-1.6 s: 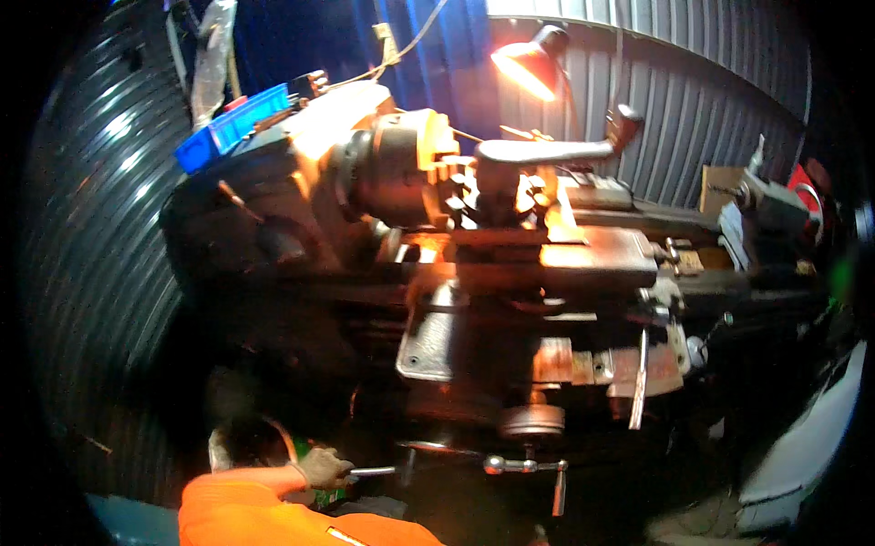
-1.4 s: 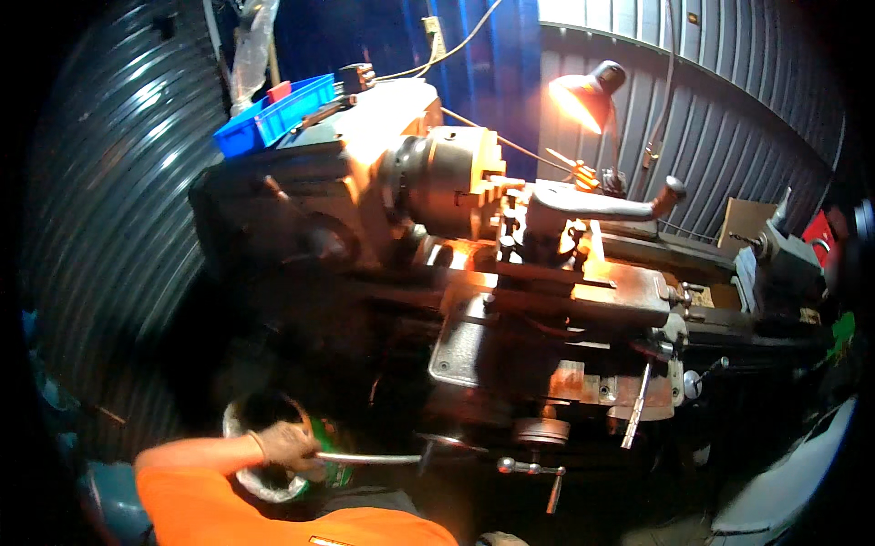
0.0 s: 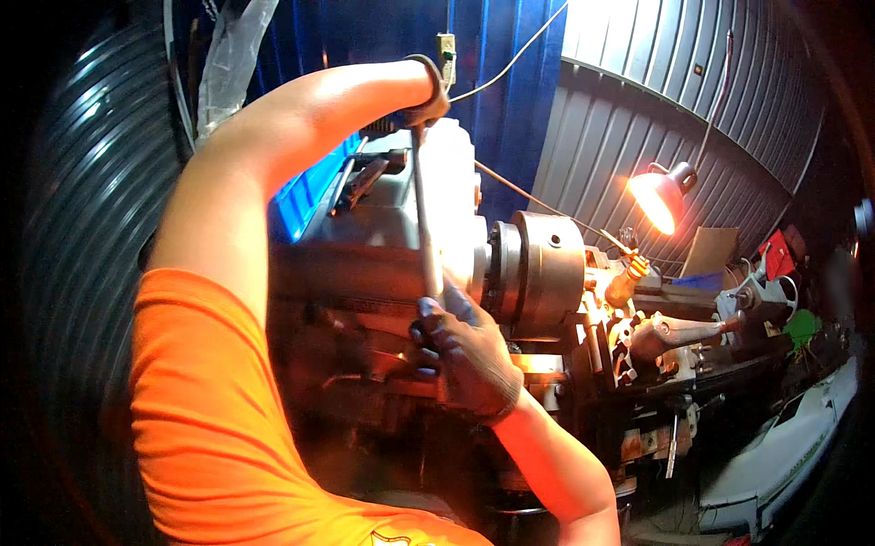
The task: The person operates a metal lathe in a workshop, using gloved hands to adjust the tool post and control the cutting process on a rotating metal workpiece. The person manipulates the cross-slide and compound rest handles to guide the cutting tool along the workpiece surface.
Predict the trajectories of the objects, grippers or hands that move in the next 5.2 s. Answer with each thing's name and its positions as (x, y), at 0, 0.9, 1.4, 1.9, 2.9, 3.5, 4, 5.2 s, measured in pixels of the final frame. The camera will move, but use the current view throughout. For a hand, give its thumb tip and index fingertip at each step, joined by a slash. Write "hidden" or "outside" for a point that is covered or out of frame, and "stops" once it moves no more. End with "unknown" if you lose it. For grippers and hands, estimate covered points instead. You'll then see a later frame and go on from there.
long metal pipe: (428, 246) (403, 226) (380, 203) (393, 210) stops
chrome ball crank handle: (612, 513) (612, 513) (612, 513) (612, 513) (604, 510) (591, 515) (602, 513) (605, 512)
small spindle control lever: (417, 471) (417, 471) (417, 471) (417, 471) (413, 467) (397, 463) (410, 467) (418, 461)
left hand: (408, 126)/(412, 126) (419, 155)/(426, 143) (393, 133)/(406, 126) unknown
right hand: (428, 301)/(425, 274) (380, 264)/(401, 239) (378, 258)/(420, 237) (702, 450)/(697, 429) (612, 514)/(609, 517) (639, 465)/(645, 457) (632, 493)/(622, 490) (614, 514)/(615, 521)

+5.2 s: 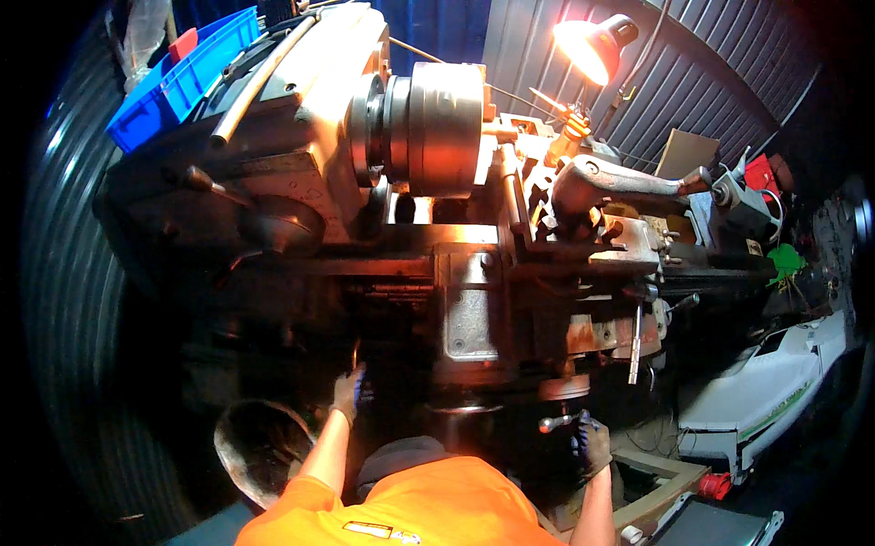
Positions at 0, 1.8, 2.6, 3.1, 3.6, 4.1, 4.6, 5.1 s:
chrome ball crank handle: (563, 420) (545, 427) (564, 418) (563, 421) (569, 422) (566, 419) (561, 418) (554, 412)
left hand: (363, 365)/(364, 373) (458, 422)/(460, 426) (465, 422)/(469, 426) (485, 432)/(490, 430) (473, 437)/(479, 430) (480, 428)/(482, 431) (455, 417)/(454, 406) (488, 424)/(490, 417)
right hand: (574, 423)/(575, 433) (564, 418)/(560, 420) (565, 428)/(564, 433) (534, 443)/(543, 448) (526, 438)/(538, 445) (526, 432)/(537, 437) (559, 421)/(556, 421) (549, 423)/(546, 421)

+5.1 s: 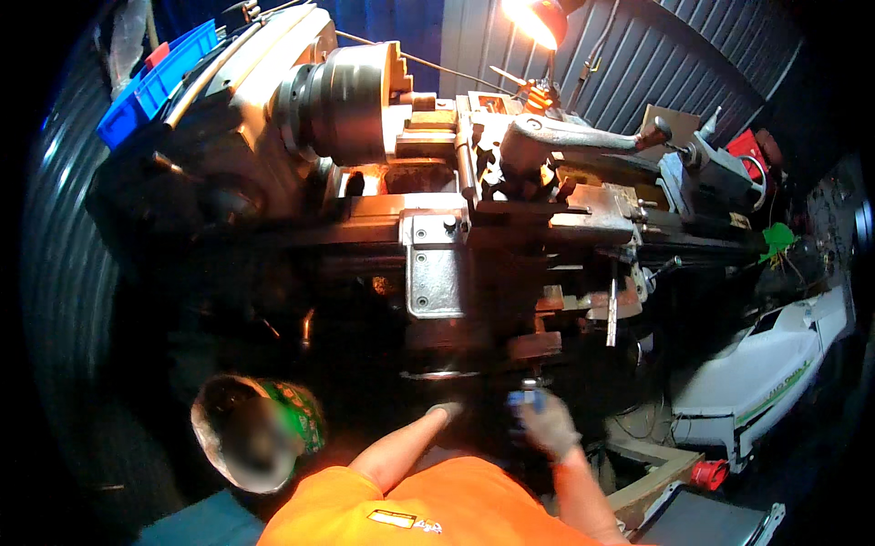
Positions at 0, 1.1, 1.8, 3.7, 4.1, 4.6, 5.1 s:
chrome ball crank handle: (530, 390) (566, 405) (536, 380) (539, 389) (531, 395) stops
steel carriage handwheel: (439, 375) (459, 387) (429, 374) (436, 381) (429, 381) (424, 376) (428, 382)
left hand: (467, 407)/(470, 401) (456, 383)/(460, 387) (446, 400)/(446, 403) (422, 399)/(421, 383) (434, 394)/(429, 380) (474, 402)/(480, 394) (451, 394)/(452, 385)
right hand: (523, 402)/(522, 399) (534, 397)/(539, 397) (540, 394)/(542, 395) (512, 409)/(513, 410) (525, 407)/(522, 406) (516, 407)/(513, 411) (518, 417)/(521, 409)

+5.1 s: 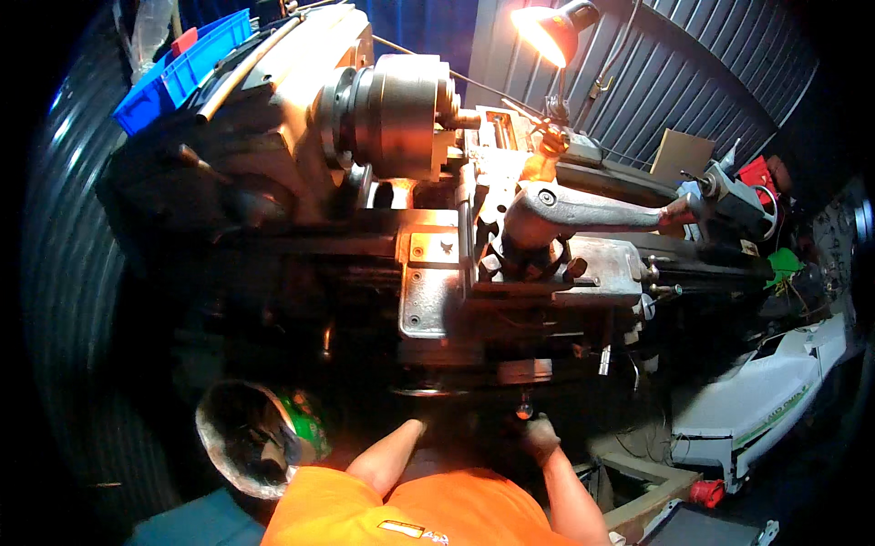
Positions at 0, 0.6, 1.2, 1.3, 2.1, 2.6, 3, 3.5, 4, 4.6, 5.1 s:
amber pump oil can: (545, 154) (545, 154) (545, 154) (545, 154) (539, 153) (651, 268) (637, 261) stops
gray tailstock with drill bit: (737, 205) (737, 205) (737, 205) (737, 205) (737, 205) (737, 205) (737, 205) (737, 205) (737, 205) (737, 205) (700, 206)
left hand: (448, 404)/(449, 395) (441, 400)/(443, 394) (386, 405)/(384, 399) (375, 406)/(372, 400) (404, 489)/(401, 485) (404, 453)/(403, 448) (415, 458)/(411, 449) (378, 464)/(371, 450) (601, 438)/(594, 424) (692, 305)/(680, 294) (713, 205)/(693, 195)
right hand: (511, 432)/(515, 424) (480, 420)/(475, 423) (588, 438)/(578, 432) (641, 400)/(629, 396) (547, 135)/(547, 115) (650, 255)/(639, 239) (636, 261)/(619, 224) (671, 291)/(656, 249) (694, 395)/(681, 387) (734, 344)/(729, 337) (759, 230)/(750, 225)

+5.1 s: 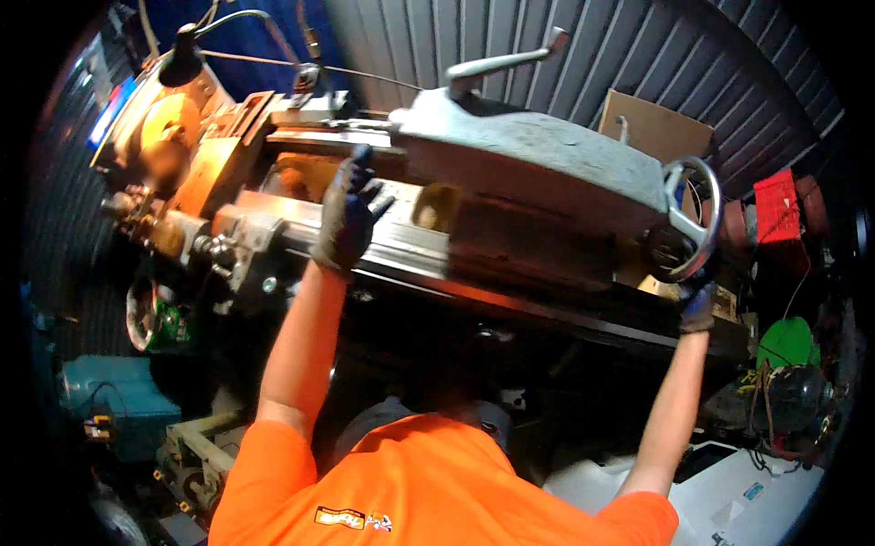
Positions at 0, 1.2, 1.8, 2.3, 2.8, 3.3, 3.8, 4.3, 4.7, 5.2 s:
gray tailstock with drill bit: (533, 177) (527, 163) (436, 158) (363, 160) (336, 152) (328, 154) (297, 155) (274, 141) stops
gooseneck work lamp: (180, 60) (180, 60) (180, 60) (180, 60) (180, 60) (180, 60) (180, 60) (166, 83) (174, 97) (175, 114)
left hand: (345, 165)/(354, 151) (426, 148)/(386, 144) (316, 142)/(307, 145) (235, 147)/(247, 138) (224, 132)/(239, 131) (219, 132)/(231, 127) (196, 136)/(213, 130) (173, 67)/(149, 58) (186, 67)/(171, 61) (190, 79)/(169, 68)
right hand: (702, 249)/(687, 234) (611, 176)/(611, 181) (601, 177)/(602, 181) (500, 181)/(501, 182) (430, 135)/(426, 134) (430, 146)/(428, 148) (378, 145)/(372, 146) (359, 134)/(360, 128) (362, 127)/(363, 122) (370, 132)/(372, 126)

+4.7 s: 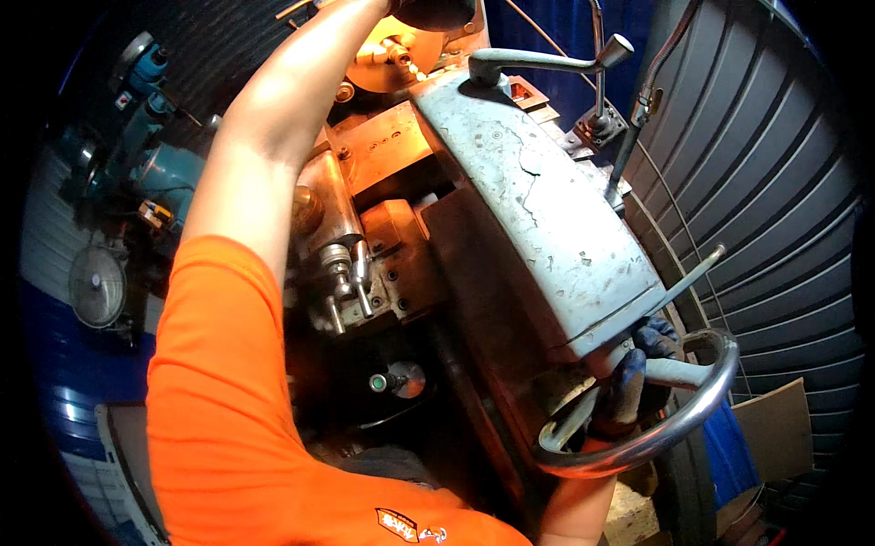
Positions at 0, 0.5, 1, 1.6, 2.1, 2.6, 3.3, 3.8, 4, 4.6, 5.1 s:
gray tailstock with drill bit: (533, 212) (527, 213) (535, 211) (534, 206) (528, 189) (530, 182) (510, 174) (506, 158) stops
gooseneck work lamp: (435, 12) (423, 36) (426, 16) stops
thin tailstock clamp lever: (692, 276) (692, 276) (692, 276) (692, 276) (692, 276) (692, 276) (692, 276) (692, 252) (696, 250) (684, 263) (670, 271)
left hand: outside (471, 7)/outside (470, 111)/(456, 89) (474, 116)/(473, 119) (468, 110)/(466, 114) (468, 104)/(469, 105) (581, 192)/(569, 145) (642, 253)/(630, 212) (631, 230)/(627, 205) (640, 240)/(635, 213) (648, 234)/(635, 215)
right hand: (636, 361)/(642, 339) (636, 361)/(643, 344) (640, 356)/(643, 332) (623, 342)/(625, 320) (611, 327)/(629, 307) (612, 306)/(631, 292) (660, 354)/(672, 332) (753, 186)/(739, 189) (796, 142)/(741, 120) (758, 203)/(760, 149) (695, 180)/(733, 133)

